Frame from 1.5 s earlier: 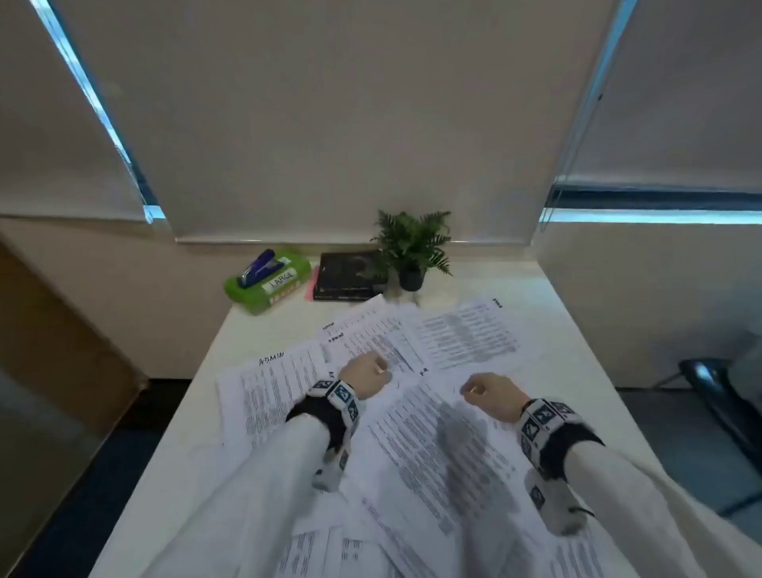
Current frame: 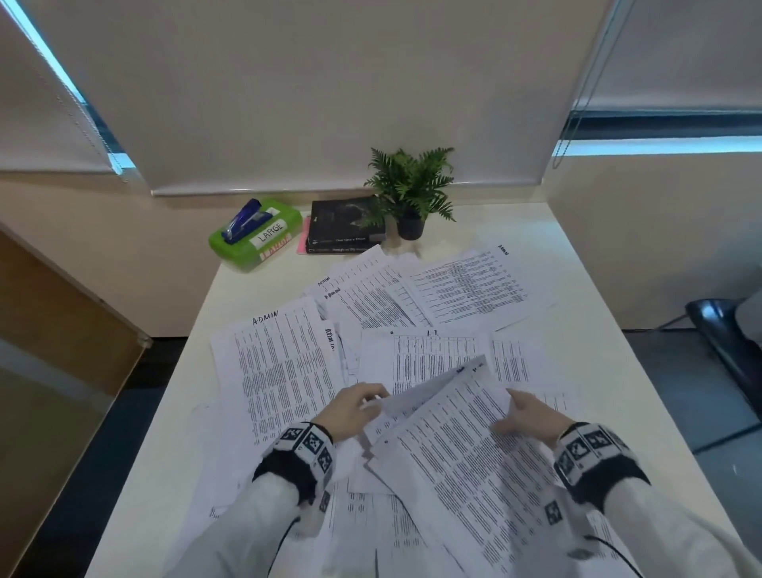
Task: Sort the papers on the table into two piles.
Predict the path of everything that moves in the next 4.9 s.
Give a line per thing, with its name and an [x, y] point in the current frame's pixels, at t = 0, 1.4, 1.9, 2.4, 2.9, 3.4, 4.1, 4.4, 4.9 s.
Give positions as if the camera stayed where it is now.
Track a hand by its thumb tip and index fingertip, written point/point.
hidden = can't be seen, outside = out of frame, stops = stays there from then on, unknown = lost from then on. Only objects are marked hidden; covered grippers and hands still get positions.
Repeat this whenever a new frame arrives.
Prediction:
first stack of printed papers: [467, 471] [459, 419] [457, 427] [453, 430] [495, 438] [453, 442] [442, 433] [442, 429] [447, 423]
printed sheets headed ADMIN: [283, 379] [276, 375] [281, 383] [271, 391] [452, 390] [453, 379] [451, 391] [450, 400] [449, 387]
left hand: [381, 405]/[390, 407] [356, 378]/[305, 365] [334, 445]/[320, 385] [312, 400]/[303, 389] [471, 370]/[477, 399] [396, 359]/[373, 357] [396, 363]/[393, 357] [393, 368]/[394, 366] [398, 375]/[380, 356]
right hand: [490, 432]/[487, 409] [504, 411]/[505, 377] [501, 412]/[511, 386] [492, 417]/[506, 384] [491, 375]/[474, 388] [517, 366]/[495, 376] [495, 374]/[482, 389] [495, 348]/[482, 369] [477, 390]/[504, 356]

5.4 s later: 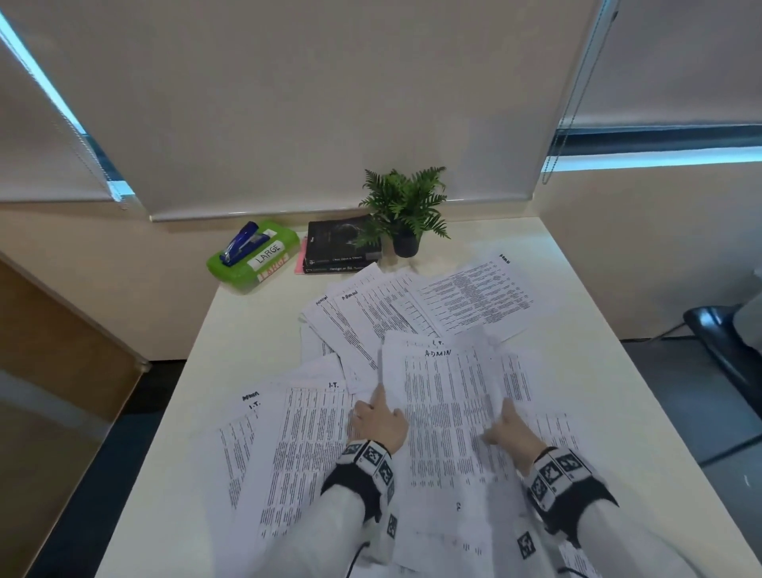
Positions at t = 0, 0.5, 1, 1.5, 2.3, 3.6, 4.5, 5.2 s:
first stack of printed papers: [450, 443] [470, 441] [471, 431] [463, 432] [456, 441] [448, 427] [448, 429] [444, 411]
printed sheets headed ADMIN: [446, 423] [473, 430] [472, 424] [462, 428] [457, 431] hidden hidden hidden
printed sheets headed I.T.: [298, 453] [313, 468] [305, 472] [312, 459] [316, 345] [448, 403] [450, 407] [450, 398]
printed sheets headed H.R.: hidden hidden hidden hidden [312, 507] [312, 507] [304, 436] [244, 365]
left hand: [395, 408]/[379, 384] [278, 454]/[220, 460] [245, 477]/[237, 476] [263, 461]/[217, 468] [259, 332]/[230, 307] [386, 381]/[385, 380] [282, 450]/[214, 477] [181, 387]/[163, 361]
right hand: [483, 439]/[501, 399] [502, 450]/[539, 417] [515, 446]/[529, 422] [502, 451]/[509, 422] [498, 446]/[500, 427] [506, 394]/[507, 376] [483, 425]/[509, 398] [492, 441]/[489, 404]

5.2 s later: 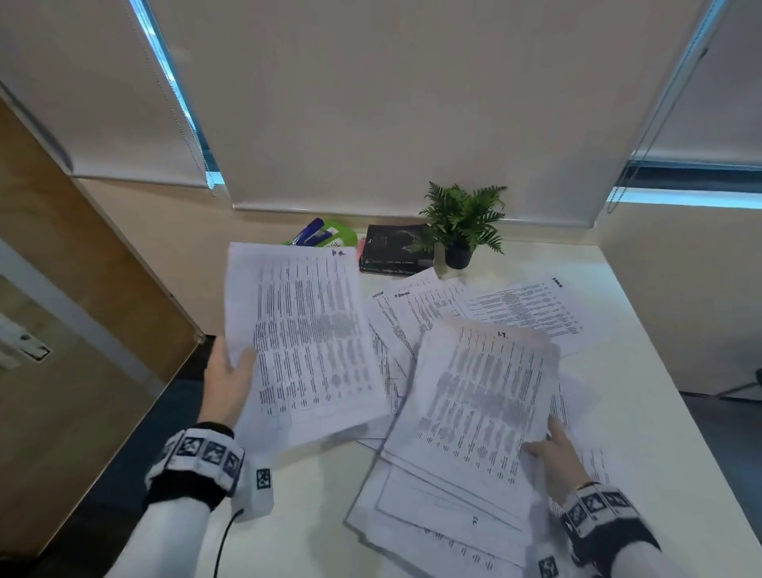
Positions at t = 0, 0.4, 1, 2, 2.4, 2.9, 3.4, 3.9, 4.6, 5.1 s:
first stack of printed papers: [474, 423] [352, 426] [296, 425] [289, 405] stops
printed sheets headed H.R.: [306, 336] [348, 416] [296, 413] [291, 404] stops
second stack of printed papers: hidden [553, 501] [553, 501] [512, 472] [489, 418] [568, 403] [609, 374] [504, 332] [471, 310] [458, 317]
printed sheet with table: [530, 310] [530, 310] [530, 310] [530, 310] [530, 310] [523, 311] [490, 325] hidden hidden hidden
fanned printed sheets: [414, 310] [414, 310] [414, 310] [414, 310] [414, 310] [414, 310] [414, 310] [418, 301] [397, 306] [391, 304]
left hand: [255, 343]/[243, 320] [304, 415]/[283, 395] [271, 411]/[244, 375] [415, 409]/[403, 408] [438, 408]/[417, 372] [480, 340]/[480, 320] [476, 393]/[471, 371] [443, 314]/[429, 320] [426, 354]/[411, 349] [429, 349]/[412, 344]
right hand: [522, 452]/[524, 417] [405, 436]/[402, 401] [378, 410]/[370, 404] [569, 464]/[568, 456] [518, 416]/[545, 407] [609, 446]/[626, 447] [629, 415]/[628, 411] [549, 357]/[560, 355] [499, 320]/[507, 315] [491, 349]/[501, 351]

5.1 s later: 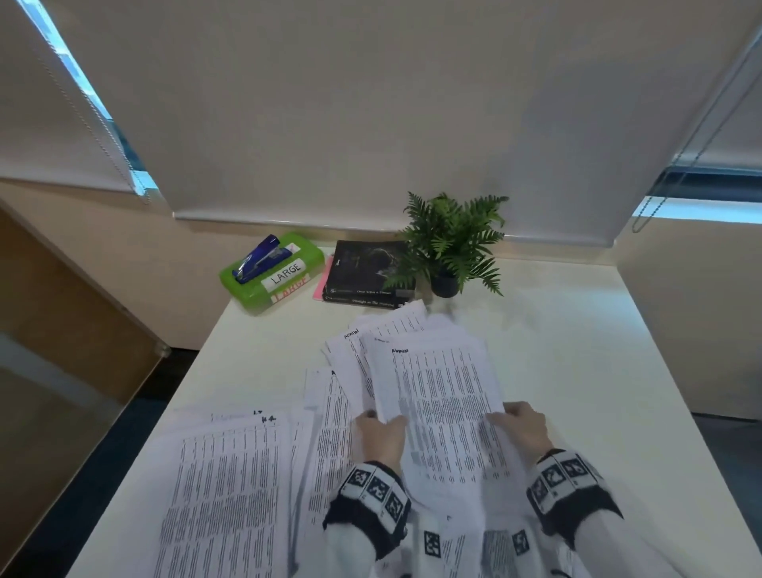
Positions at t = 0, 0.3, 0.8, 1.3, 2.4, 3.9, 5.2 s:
second stack of printed papers: [438, 411] [432, 406] [431, 397] [422, 396] [292, 393] [431, 508] outside
left hand: [404, 424]/[383, 411] [383, 409]/[363, 401] [392, 396]/[369, 356] [368, 395]/[353, 375] [212, 402]/[230, 346] [360, 475]/[339, 442] [457, 561]/[424, 539]
right hand: [484, 418]/[498, 416] [493, 396]/[488, 379] [477, 394]/[486, 382] [474, 399]/[474, 399] [419, 515]/[444, 485] [507, 562]/[499, 561] outside

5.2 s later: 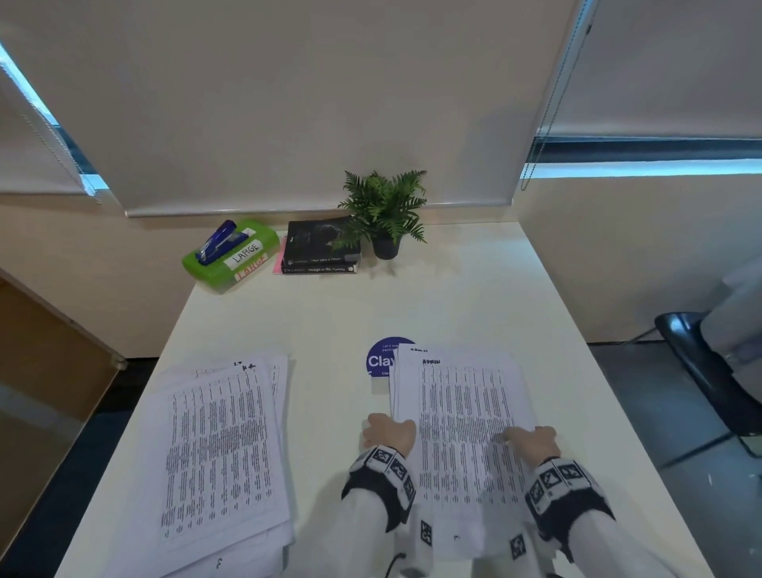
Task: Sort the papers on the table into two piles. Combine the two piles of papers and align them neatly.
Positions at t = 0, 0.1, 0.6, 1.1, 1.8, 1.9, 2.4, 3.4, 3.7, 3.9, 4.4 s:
second stack of printed papers: [458, 439] [458, 443] [415, 431] [216, 463] [304, 447] [326, 441] [345, 417] [348, 352] [354, 360] [350, 360] [346, 358]
left hand: [409, 428]/[386, 427] [407, 431]/[389, 434] [357, 419]/[340, 393] [153, 455]/[131, 451] [256, 432]/[229, 442] [284, 426]/[248, 428] [304, 399]/[291, 393] [307, 338]/[305, 326] [302, 358]/[290, 332] [295, 345]/[284, 322] [296, 325]/[285, 299]
right hand: [507, 443]/[537, 439] [501, 451]/[513, 453] [466, 441]/[465, 422] [275, 442]/[286, 429] [347, 431]/[361, 431] [366, 425]/[380, 427] [377, 408]/[381, 390] [384, 344]/[389, 331] [390, 377]/[404, 336] [407, 368]/[420, 330] [383, 340]/[403, 315]

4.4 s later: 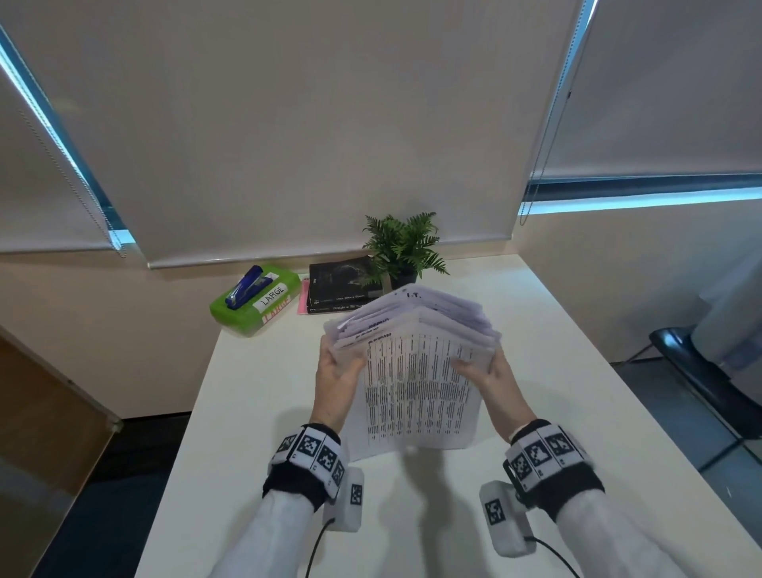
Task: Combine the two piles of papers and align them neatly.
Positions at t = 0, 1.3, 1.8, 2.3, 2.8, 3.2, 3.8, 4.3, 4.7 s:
second stack of printed papers: [413, 379] [407, 381] [404, 376] [409, 378] [415, 377] [413, 369] [422, 414] [413, 397] [411, 404]
left hand: [362, 351]/[350, 328] [364, 358]/[345, 343] [362, 362]/[354, 348] [374, 409]/[360, 387] [371, 407]/[359, 388] [355, 386]/[352, 363] [344, 386]/[329, 373] [348, 386]/[340, 374] [340, 393]/[335, 382]
right hand: [450, 358]/[460, 335] [445, 375]/[456, 348] [441, 364]/[440, 351] [436, 418]/[441, 392] [435, 410]/[442, 384] [474, 349]/[471, 327] [479, 392]/[470, 385] [480, 404]/[478, 377] [471, 391]/[476, 371]

